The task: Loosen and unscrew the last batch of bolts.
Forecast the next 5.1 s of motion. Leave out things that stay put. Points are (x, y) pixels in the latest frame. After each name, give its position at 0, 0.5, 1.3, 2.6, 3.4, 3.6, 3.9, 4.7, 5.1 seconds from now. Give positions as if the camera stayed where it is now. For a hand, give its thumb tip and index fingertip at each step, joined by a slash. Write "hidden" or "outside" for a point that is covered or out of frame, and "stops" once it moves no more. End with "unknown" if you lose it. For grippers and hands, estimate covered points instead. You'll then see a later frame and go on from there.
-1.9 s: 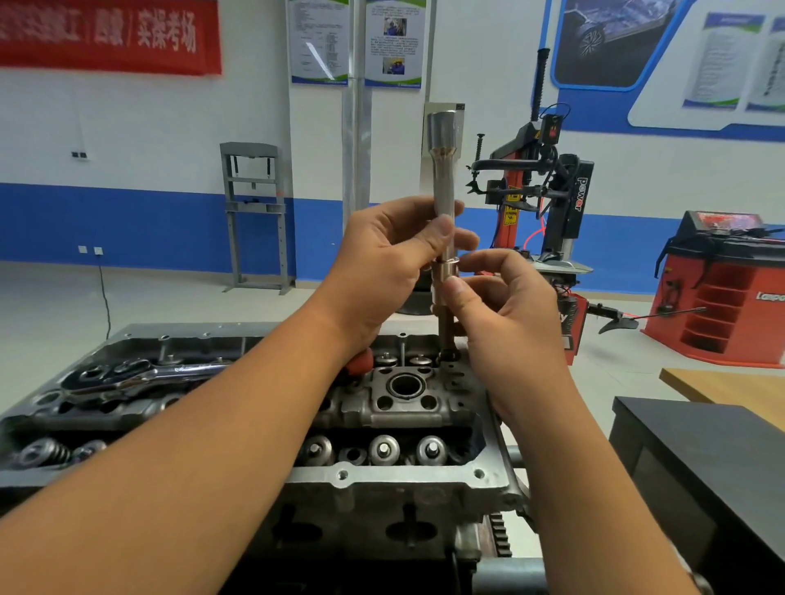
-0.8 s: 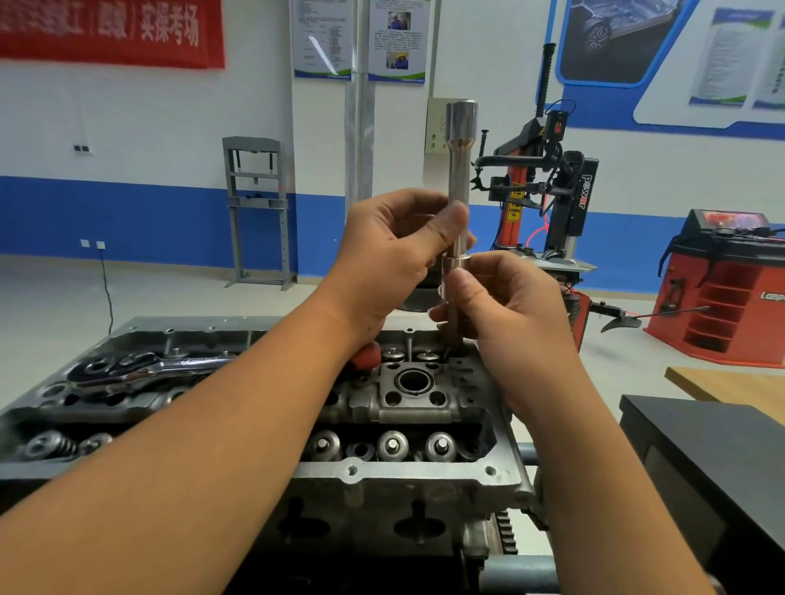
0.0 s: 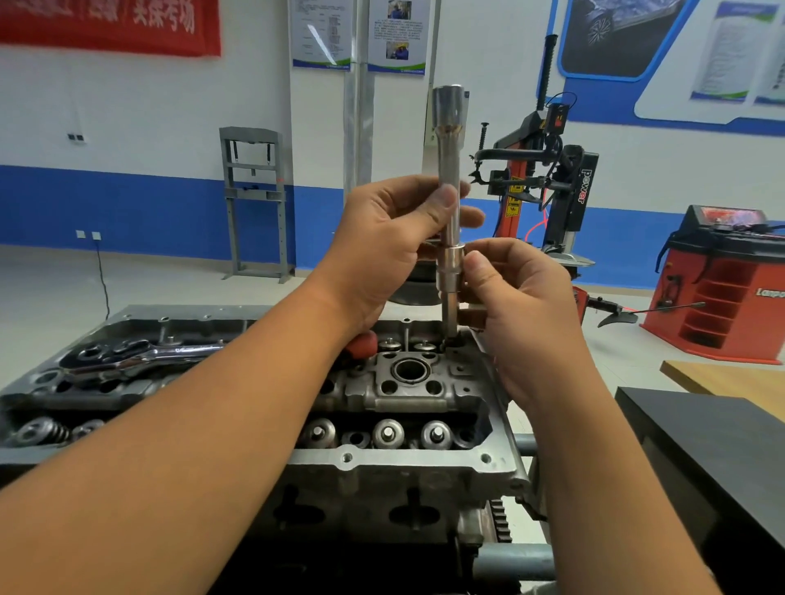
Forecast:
chrome socket extension bar with bit: (450, 211) (463, 210) stops
left hand: (448, 196)/(462, 200) (452, 220)/(467, 201) (464, 224)/(467, 211) (470, 214)/(454, 212) (465, 214)/(460, 207) (457, 215)/(453, 211) (450, 210)/(464, 209) (455, 217)/(462, 192) (449, 208)/(460, 205)
right hand: (466, 253)/(458, 256) (460, 257)/(462, 256) (450, 260)/(446, 260) (442, 261)/(453, 259) (452, 252)/(457, 258) stops

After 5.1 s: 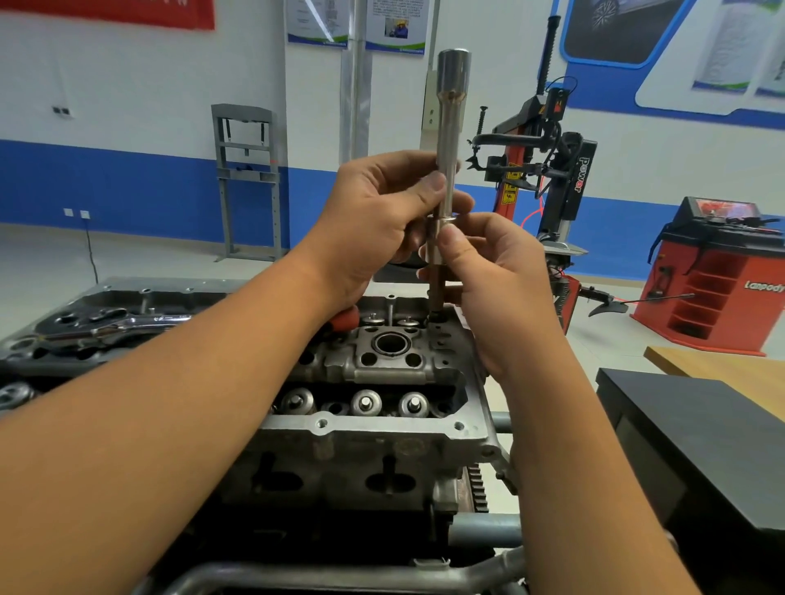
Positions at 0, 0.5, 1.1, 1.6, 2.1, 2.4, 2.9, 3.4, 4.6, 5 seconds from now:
left hand: (433, 181)/(445, 180) (434, 189)/(444, 182) (446, 184)/(449, 189) (431, 186)/(452, 185) (446, 201)/(446, 185) (439, 188)/(454, 187) (439, 196)/(450, 189) (449, 197)/(444, 189) (442, 200)/(441, 187) (447, 193)/(443, 185)
right hand: (441, 227)/(436, 229) (430, 234)/(430, 233) (430, 229)/(435, 241) (441, 221)/(426, 241) (427, 228)/(434, 236) (425, 240)/(422, 242) (421, 236)/(429, 235) (411, 240)/(434, 242) (425, 227)/(430, 236) (418, 234)/(429, 239)

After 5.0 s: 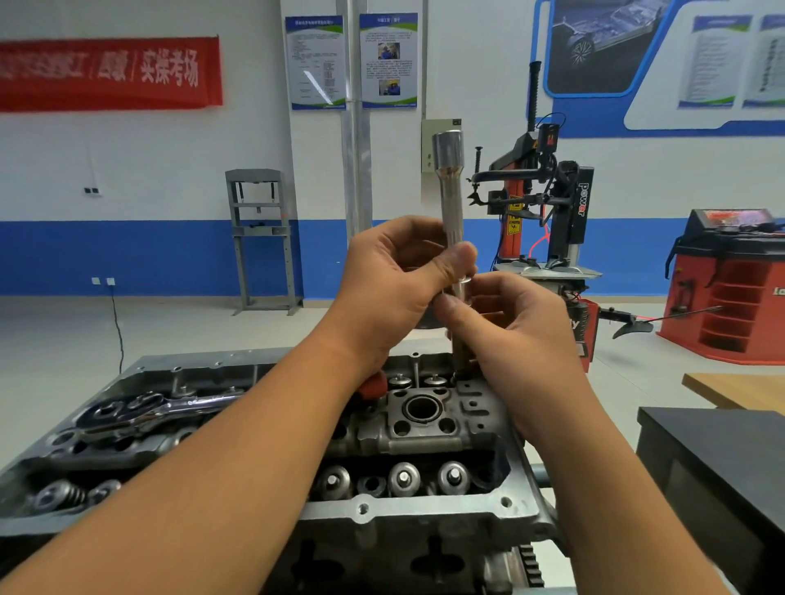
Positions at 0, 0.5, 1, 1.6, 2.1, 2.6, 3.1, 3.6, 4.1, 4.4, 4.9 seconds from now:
left hand: (463, 254)/(457, 245) (463, 255)/(459, 249) (440, 238)/(459, 240) (447, 256)/(455, 244) (463, 264)/(457, 244) (473, 259)/(455, 250) (465, 249)/(462, 246) (449, 243)/(458, 246) (447, 247)/(459, 246) (455, 242)/(463, 245) (441, 237)/(461, 241)
right hand: (438, 295)/(449, 298) (446, 292)/(453, 299) (455, 287)/(444, 294) (456, 286)/(448, 287) (443, 290)/(447, 293) (434, 308)/(451, 301) (444, 297)/(455, 301) (451, 291)/(447, 299) (456, 285)/(442, 296) stops

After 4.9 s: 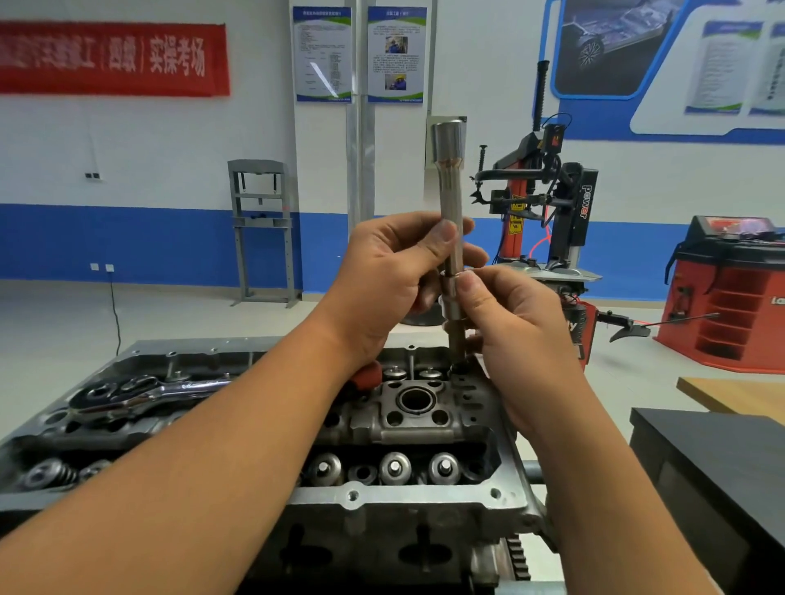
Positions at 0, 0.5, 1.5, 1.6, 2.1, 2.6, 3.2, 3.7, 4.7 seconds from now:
left hand: (442, 230)/(461, 235) (446, 244)/(457, 238) (455, 237)/(456, 239) (439, 231)/(459, 233) (445, 236)/(452, 240) (467, 248)/(453, 243) (445, 246)/(461, 238) (457, 250)/(459, 237) (459, 233)/(448, 246)
right hand: (456, 273)/(439, 285) (452, 275)/(441, 282) (451, 281)/(447, 287) (458, 279)/(440, 283) (449, 282)/(448, 284) (436, 290)/(446, 292) (459, 279)/(449, 289) (447, 279)/(443, 290) (434, 293)/(437, 298)

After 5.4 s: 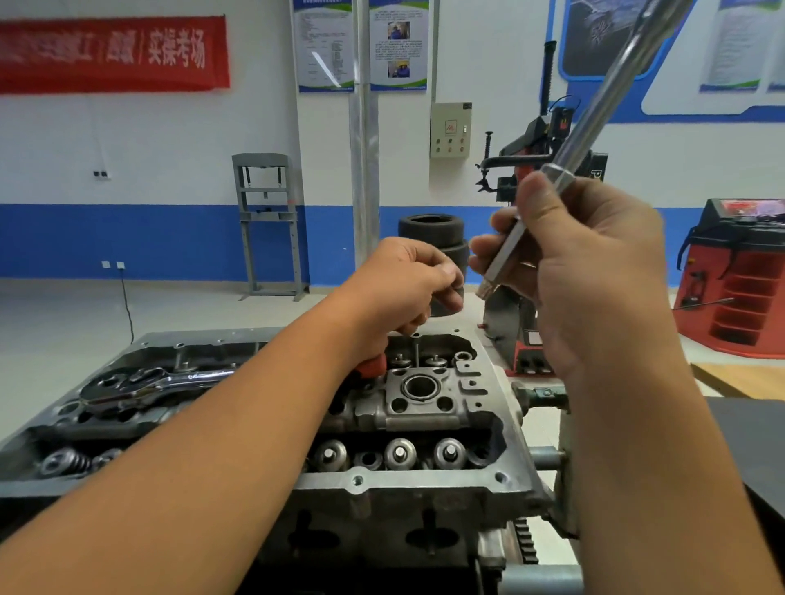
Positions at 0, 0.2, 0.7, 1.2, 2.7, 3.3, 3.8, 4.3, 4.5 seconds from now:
chrome socket extension bar with bit: (579, 145) (554, 204) (496, 217) (486, 222) (465, 225) (452, 227) (456, 225) (455, 226) (467, 223)
left hand: (446, 271)/(457, 288) (441, 303)/(457, 304) (429, 308)/(459, 314) (430, 307)/(461, 314) (451, 222)/(478, 240) (438, 212)/(466, 226) (445, 225)/(463, 215) (452, 224)/(464, 221) (473, 237)/(464, 232)
right hand: (527, 178)/(518, 202) (515, 228)/(508, 246) (461, 265)/(471, 272) (447, 275)/(464, 273) (469, 243)/(453, 266) (450, 272)/(474, 275) (453, 267)/(443, 273) (446, 271)/(438, 272) (427, 278)/(462, 286)

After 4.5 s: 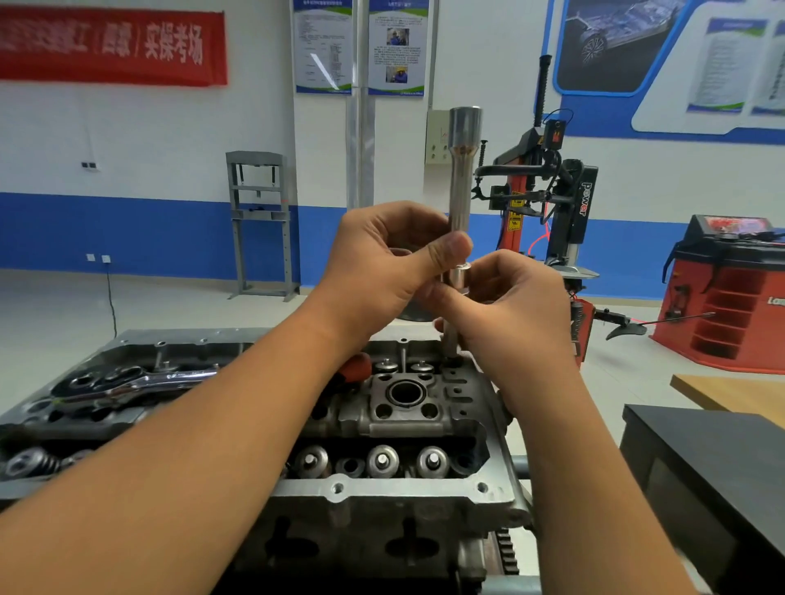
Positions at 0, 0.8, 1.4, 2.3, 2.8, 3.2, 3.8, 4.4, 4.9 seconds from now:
chrome socket extension bar with bit: (457, 229) (467, 230) (468, 230) (483, 198) (493, 148) (505, 112) outside hidden hidden
long dark cylinder head bolt: (451, 361) (451, 361) (451, 362) (451, 353) (454, 343) (454, 336) (549, 215) hidden hidden
left hand: (463, 243)/(454, 238) (450, 250)/(462, 228) (462, 253)/(465, 229) (432, 332)/(460, 335) (474, 342)/(477, 329) (479, 309)/(474, 304) (602, 196)/(573, 210) unknown
right hand: (416, 283)/(451, 292) (431, 285)/(459, 286) (421, 294)/(446, 295) (434, 254)/(456, 265) (439, 216)/(461, 232) (451, 181)/(469, 191) outside unknown

